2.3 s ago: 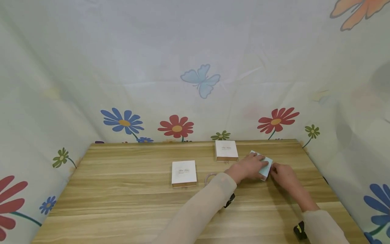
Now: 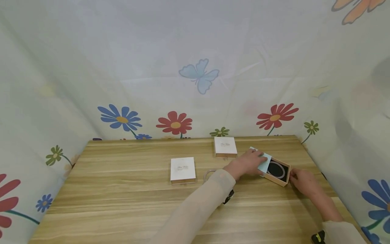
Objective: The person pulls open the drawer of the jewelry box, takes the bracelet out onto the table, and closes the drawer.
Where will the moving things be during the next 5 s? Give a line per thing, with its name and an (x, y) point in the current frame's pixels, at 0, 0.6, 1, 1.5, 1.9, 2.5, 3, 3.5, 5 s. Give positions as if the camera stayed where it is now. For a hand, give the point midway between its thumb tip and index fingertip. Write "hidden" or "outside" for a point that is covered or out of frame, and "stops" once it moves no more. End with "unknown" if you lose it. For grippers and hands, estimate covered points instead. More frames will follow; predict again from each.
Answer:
right hand: (284, 176) (284, 175) (286, 169) (276, 167) (271, 165) (264, 164) (264, 167) (264, 168) (267, 165)

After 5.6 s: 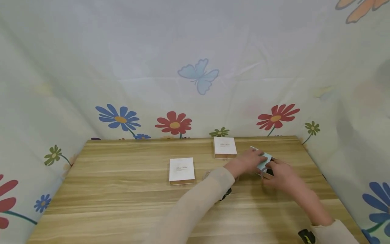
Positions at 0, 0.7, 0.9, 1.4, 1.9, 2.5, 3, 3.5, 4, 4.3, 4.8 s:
brown box drawer with black lining: (271, 171) (271, 171) (271, 171) (271, 171) (271, 171) (271, 171) (271, 171) (271, 171) (279, 168) stops
pale purple bangle bracelet: (267, 173) (253, 183) (251, 182) (250, 180) (251, 179) (248, 176) stops
right hand: (258, 173) (244, 182) (243, 180) (241, 178) (248, 181) (248, 180) (270, 169) (286, 170) (283, 174) stops

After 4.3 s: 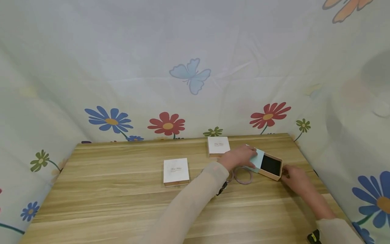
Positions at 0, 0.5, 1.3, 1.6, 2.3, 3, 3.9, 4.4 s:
right hand: (275, 172) (275, 172) (269, 170) (266, 168) (256, 164) (257, 162) (262, 168) (261, 170)

